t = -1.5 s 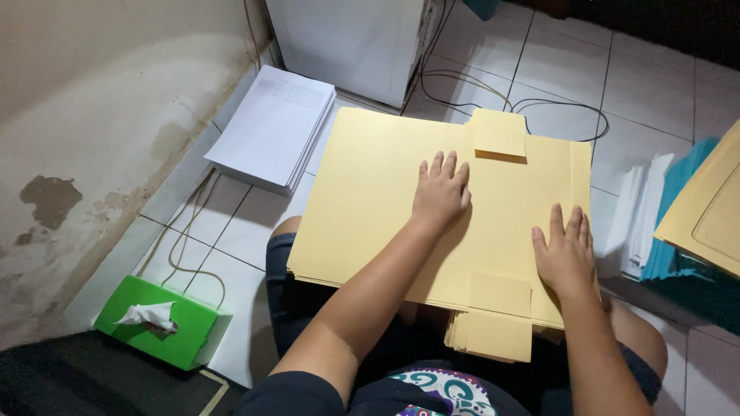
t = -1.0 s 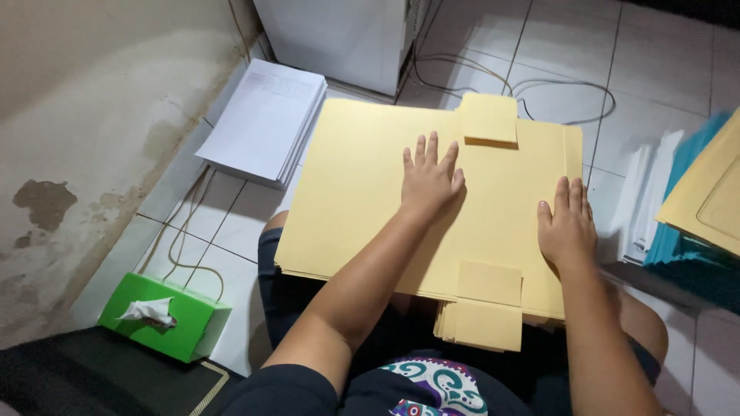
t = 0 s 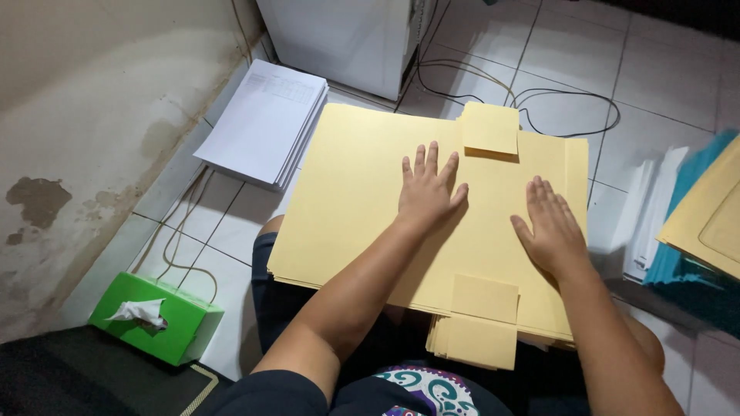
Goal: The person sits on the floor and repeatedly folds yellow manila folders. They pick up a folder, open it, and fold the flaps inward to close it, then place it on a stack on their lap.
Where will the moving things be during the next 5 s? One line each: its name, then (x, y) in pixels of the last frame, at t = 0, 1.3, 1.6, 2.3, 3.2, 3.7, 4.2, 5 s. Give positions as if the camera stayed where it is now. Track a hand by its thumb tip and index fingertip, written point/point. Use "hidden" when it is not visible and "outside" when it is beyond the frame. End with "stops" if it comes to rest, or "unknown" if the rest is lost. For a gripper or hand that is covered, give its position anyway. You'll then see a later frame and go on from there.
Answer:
yellow manila folder: (437, 220) (454, 224) (454, 224) (447, 212) (437, 220) (447, 214) (445, 206) (430, 205)
left hand: (465, 186)/(455, 152) (443, 187)/(445, 161) (443, 186)/(446, 160) (448, 186)/(449, 158) (458, 170)/(449, 142) (491, 169)/(479, 133) (460, 227)/(455, 192) (482, 232)/(472, 196)
right hand: (515, 217)/(531, 181) (457, 168)/(484, 160) (468, 138)/(488, 127) (527, 214)/(557, 197) (522, 240)/(551, 218) (524, 239)/(554, 219) (436, 312)/(449, 264) (501, 268)/(538, 243)

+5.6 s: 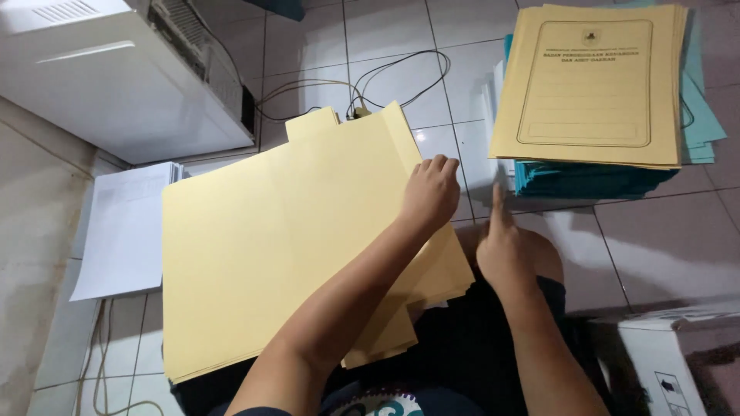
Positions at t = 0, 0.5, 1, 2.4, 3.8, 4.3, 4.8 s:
yellow manila folder: (587, 87) (585, 94) (566, 77) (367, 209) (276, 248) (311, 237) (312, 236)
left hand: (449, 181)/(455, 169) (496, 141)/(491, 134) (495, 130)/(501, 145) (296, 279)/(280, 241) (60, 304)/(118, 265) (292, 202)/(291, 187) (301, 212)/(289, 188)
right hand: (495, 230)/(499, 184) (545, 196)/(570, 152) (608, 186)/(636, 169) (413, 247)/(421, 212) (280, 306)/(280, 263) (282, 289)/(294, 257) (352, 239)/(378, 205)

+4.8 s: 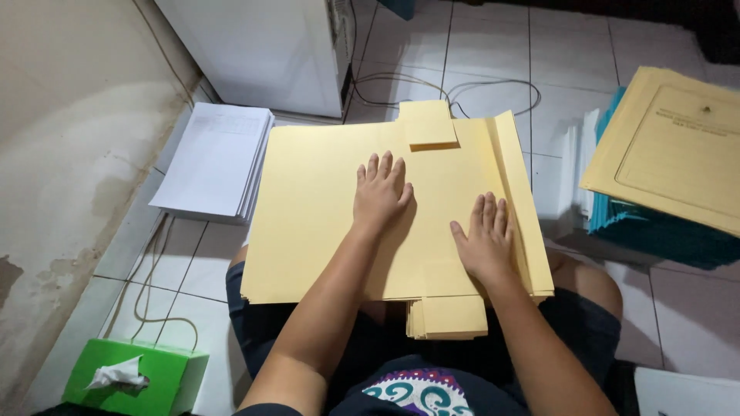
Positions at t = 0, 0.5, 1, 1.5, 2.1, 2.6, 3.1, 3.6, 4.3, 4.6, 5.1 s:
yellow manila folder: (395, 214) (385, 212) (392, 213) (394, 216) (399, 217) (401, 221) (404, 217) (410, 214) (410, 214) (402, 216) (399, 217)
left hand: (410, 186)/(402, 162) (411, 188)/(402, 162) (410, 186)/(399, 162) (420, 193)/(403, 164) (418, 187)/(403, 163) (418, 188)/(403, 163) (420, 188)/(405, 162) (407, 188)/(394, 165) (404, 183)/(391, 158) (404, 181)/(387, 154) (421, 240)/(409, 207)
right hand: (452, 224)/(481, 201) (467, 172)/(482, 151) (489, 169)/(492, 146) (507, 222)/(512, 191) (466, 195)/(469, 161) (473, 304)/(474, 237) (443, 335)/(432, 260) (407, 165)/(434, 159) (412, 133)/(434, 114) (471, 178)/(501, 155) (477, 232)/(514, 204)

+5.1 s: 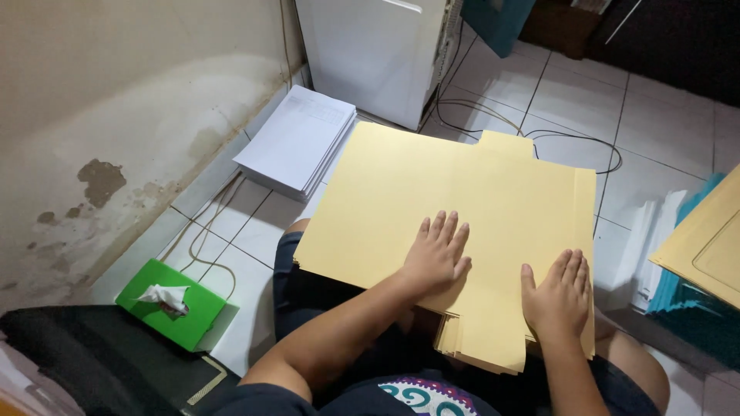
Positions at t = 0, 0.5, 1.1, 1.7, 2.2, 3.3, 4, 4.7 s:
yellow manila folder: (453, 231) (453, 242) (453, 240) (454, 235) (462, 240) (455, 235) (398, 214) (398, 214)
yellow manila folder: (705, 237) (705, 237) (705, 237) (705, 237) (705, 237) (705, 237) (705, 237) outside
left hand: (470, 258)/(466, 224) (473, 179)/(463, 153) (500, 197)/(497, 169) (474, 212)/(466, 182) (469, 207)/(461, 181) (463, 207)/(456, 181) (635, 251)/(645, 249) (673, 252)/(650, 252)
right hand: (527, 267)/(572, 251) (526, 269)/(571, 252) (526, 267)/(571, 250) (478, 328)/(493, 272) (482, 193)/(506, 173) (536, 265)/(574, 254) (717, 310)/outside (687, 311)/outside

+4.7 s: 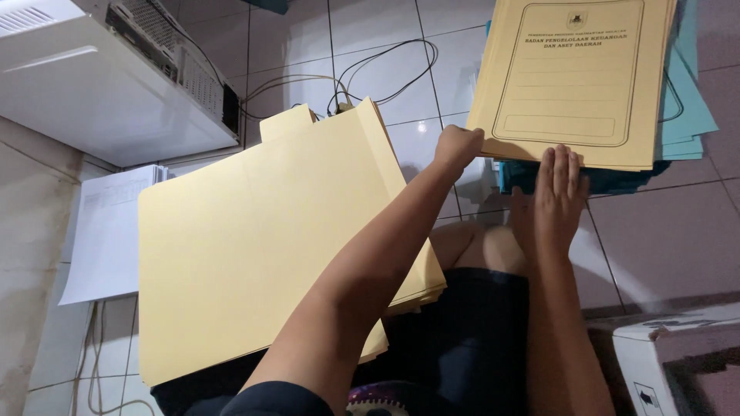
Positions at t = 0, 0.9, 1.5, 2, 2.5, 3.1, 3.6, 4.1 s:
yellow manila folder: (569, 75) (416, 108) (385, 192) (375, 200) (371, 197) (363, 177) (316, 228) (331, 227)
left hand: (481, 135)/(473, 142) (227, 259)/(263, 243) (257, 259)/(252, 233) (258, 265)/(246, 232) (258, 265)/(246, 233) (262, 257)/(259, 232) (163, 302)/(181, 272) (252, 218)/(244, 195)
right hand: (518, 184)/(549, 149) (413, 225)/(419, 188) (393, 243)/(395, 201) (386, 245)/(389, 206) (375, 248)/(383, 207) (280, 246)/(285, 228) (267, 311)/(260, 273) (269, 304)/(253, 267)

